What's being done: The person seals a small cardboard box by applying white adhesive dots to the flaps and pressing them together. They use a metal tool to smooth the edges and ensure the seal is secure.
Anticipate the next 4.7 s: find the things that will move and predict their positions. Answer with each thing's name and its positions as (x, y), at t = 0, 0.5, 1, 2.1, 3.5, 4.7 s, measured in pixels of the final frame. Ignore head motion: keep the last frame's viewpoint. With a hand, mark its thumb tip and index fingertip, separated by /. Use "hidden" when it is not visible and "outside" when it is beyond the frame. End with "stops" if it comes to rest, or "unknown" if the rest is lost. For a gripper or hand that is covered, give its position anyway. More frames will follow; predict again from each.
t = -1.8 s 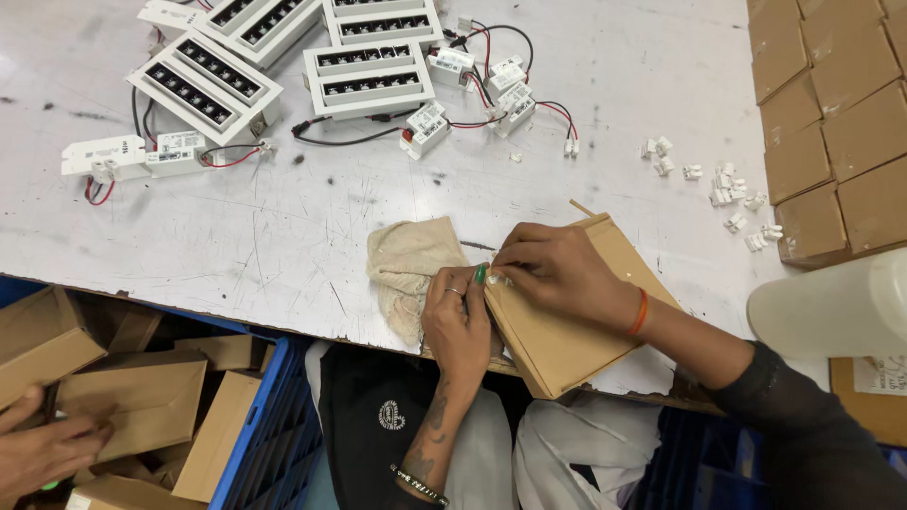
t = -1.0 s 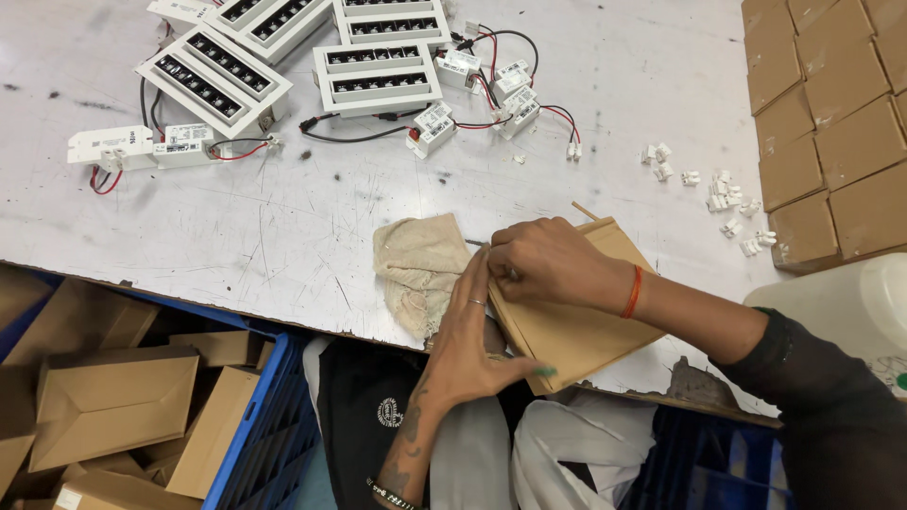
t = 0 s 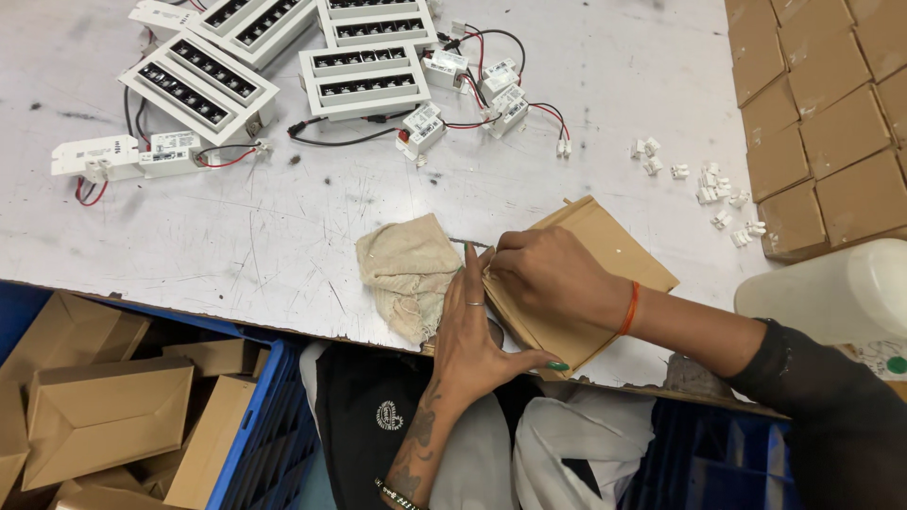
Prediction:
small flat brown cardboard box: (577, 286) (575, 284) (572, 281) (576, 282) (541, 239) (538, 251)
left hand: (558, 369)/(462, 245) (558, 361)/(457, 244) (559, 359)/(456, 246) (466, 265)/(465, 262) (485, 273)/(462, 224) (546, 328)/(554, 303)
right hand: (503, 278)/(492, 269) (507, 276)/(496, 268) (501, 281)/(490, 268) (515, 278)/(507, 267) (596, 292)/(576, 279) (588, 313)/(583, 298)

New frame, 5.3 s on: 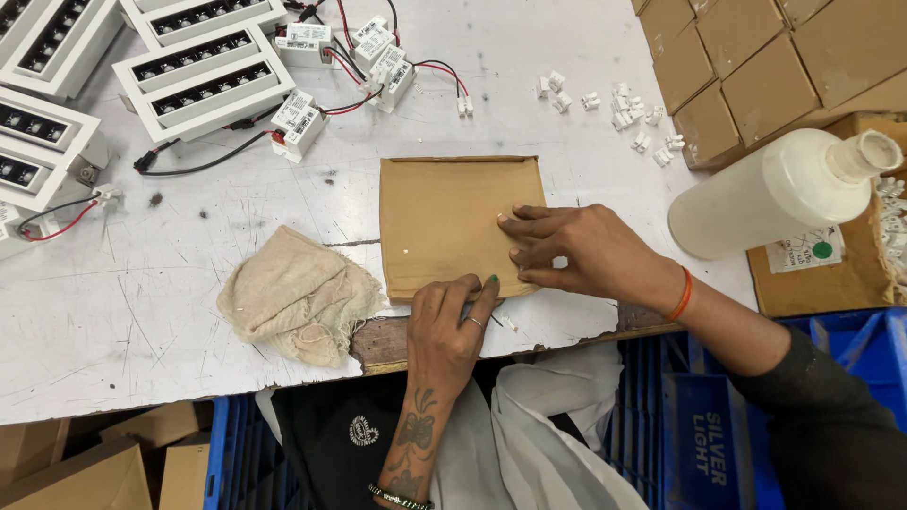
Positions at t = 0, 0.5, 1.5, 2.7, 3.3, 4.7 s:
right hand: (530, 279)/(524, 264) (530, 273)/(520, 260) (530, 273)/(533, 265) (530, 267)/(539, 259) (528, 271)/(535, 265) (534, 253)/(531, 249)

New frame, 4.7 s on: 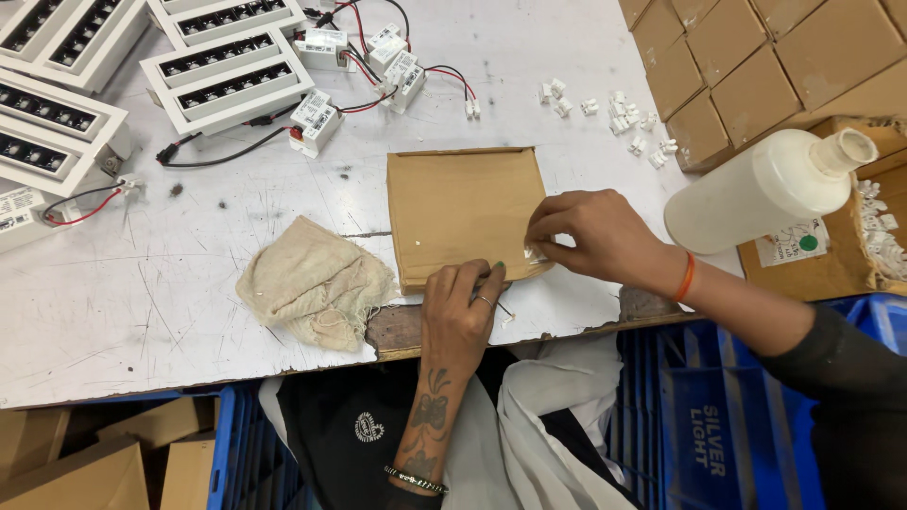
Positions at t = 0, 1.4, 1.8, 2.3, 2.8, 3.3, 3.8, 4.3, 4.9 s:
right hand: (540, 246)/(536, 243) (534, 254)/(537, 253) (534, 255)/(540, 254) (537, 253)/(540, 252) (533, 242)/(535, 239) (536, 257)/(541, 259) (533, 262)/(534, 263) (545, 248)/(537, 247) (551, 220)/(558, 214)

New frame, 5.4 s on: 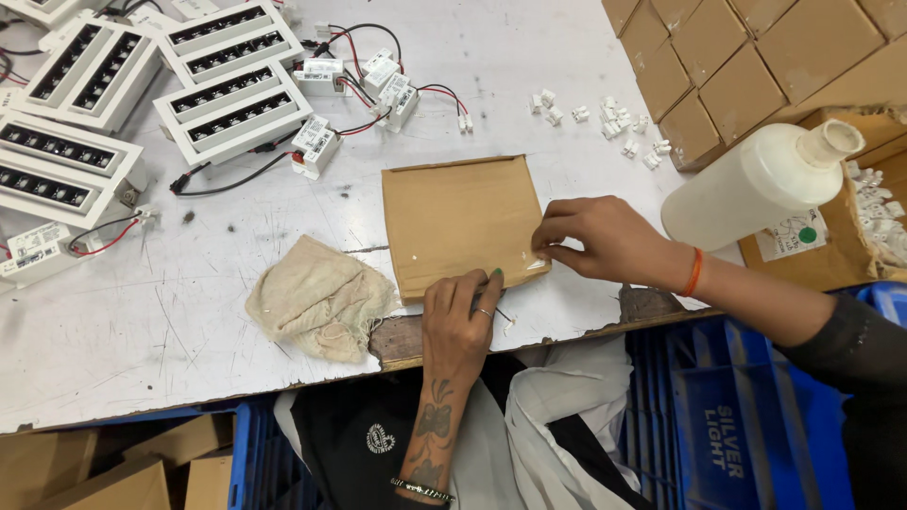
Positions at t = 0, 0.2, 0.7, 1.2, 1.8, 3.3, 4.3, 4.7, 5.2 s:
small flat brown cardboard box: (465, 227) (463, 228) (462, 226) (460, 225) (459, 227) (471, 209) (469, 208) (467, 209) (474, 205)
left hand: (493, 297)/(496, 271) (497, 305)/(507, 275) (494, 297)/(503, 278) (492, 301)/(501, 277) (490, 301)/(499, 277) (483, 286)/(491, 267) (484, 286)/(488, 266) (521, 291)/(517, 264) (521, 288)/(523, 280)
right hand: (548, 253)/(541, 249) (545, 255)/(534, 253) (551, 267)/(527, 271) (545, 261)/(528, 268) (549, 264)/(536, 271) (559, 261)/(551, 246) (548, 264)/(533, 259) (532, 245)/(528, 245) (535, 255)/(529, 253)

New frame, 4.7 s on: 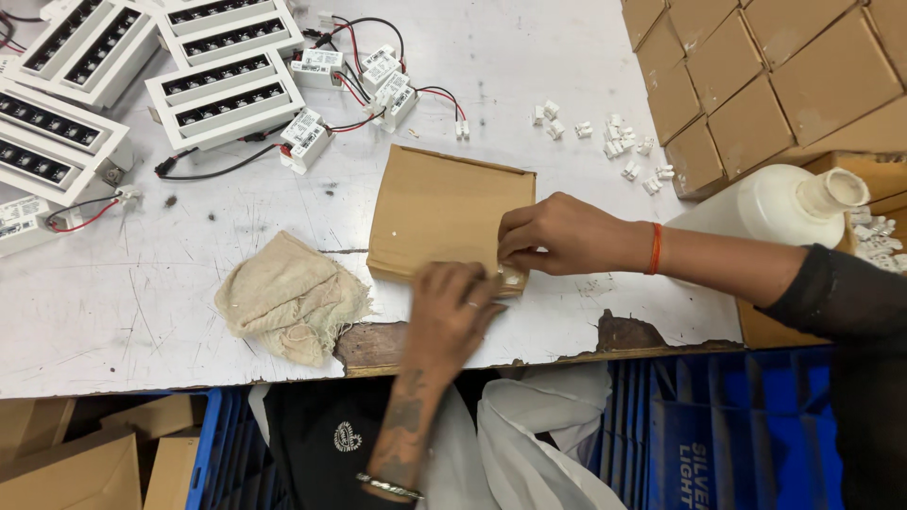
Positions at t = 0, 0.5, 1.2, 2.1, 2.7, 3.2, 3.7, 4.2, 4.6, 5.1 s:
small flat brown cardboard box: (452, 220) (460, 216) (464, 210) (485, 205) stops
left hand: (498, 308)/(497, 281) (499, 305)/(501, 297) (465, 287)/(444, 227) (464, 282)/(469, 294) (466, 278)/(472, 293) (466, 281)/(474, 290) (466, 281)/(475, 285) (467, 281)/(474, 295) stops
right hand: (515, 262)/(511, 262) (516, 274)/(511, 271) (498, 287)/(497, 281) (495, 281)/(492, 272) (485, 285)/(485, 278) (483, 283)/(489, 275) (485, 280)/(492, 272) (488, 286)/(495, 274) (486, 279)/(495, 271) (480, 292)/(490, 274)

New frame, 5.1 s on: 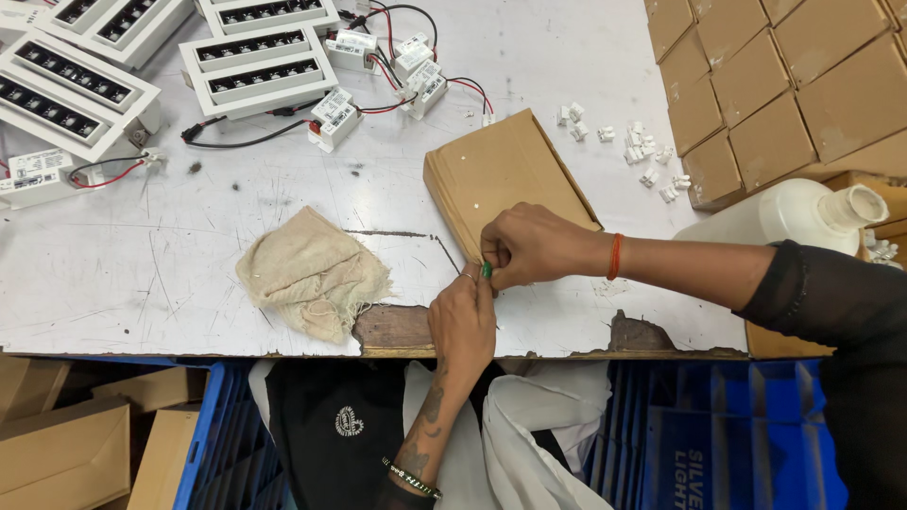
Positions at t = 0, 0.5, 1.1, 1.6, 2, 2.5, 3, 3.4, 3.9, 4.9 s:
small flat brown cardboard box: (510, 195) (510, 195) (511, 196) (511, 197) (513, 196) (513, 196) (515, 196) (515, 198) (514, 195) (498, 232)
left hand: (483, 273)/(485, 285) (484, 270)/(488, 279) (484, 272)/(486, 283) (484, 271)/(488, 279) (484, 273)/(487, 281) (482, 272)/(488, 286) (482, 269)/(487, 282) (482, 271)/(487, 285) (484, 272)/(488, 284) (545, 308)/(422, 258)
right hand: (496, 283)/(507, 267) (508, 257)/(506, 251) (503, 277)/(510, 273) (510, 272)/(501, 268) (508, 276)/(503, 266) (507, 283)/(504, 276) (500, 262)/(501, 254) (507, 280)/(502, 267) (508, 256)/(498, 251) (471, 289)/(440, 262)

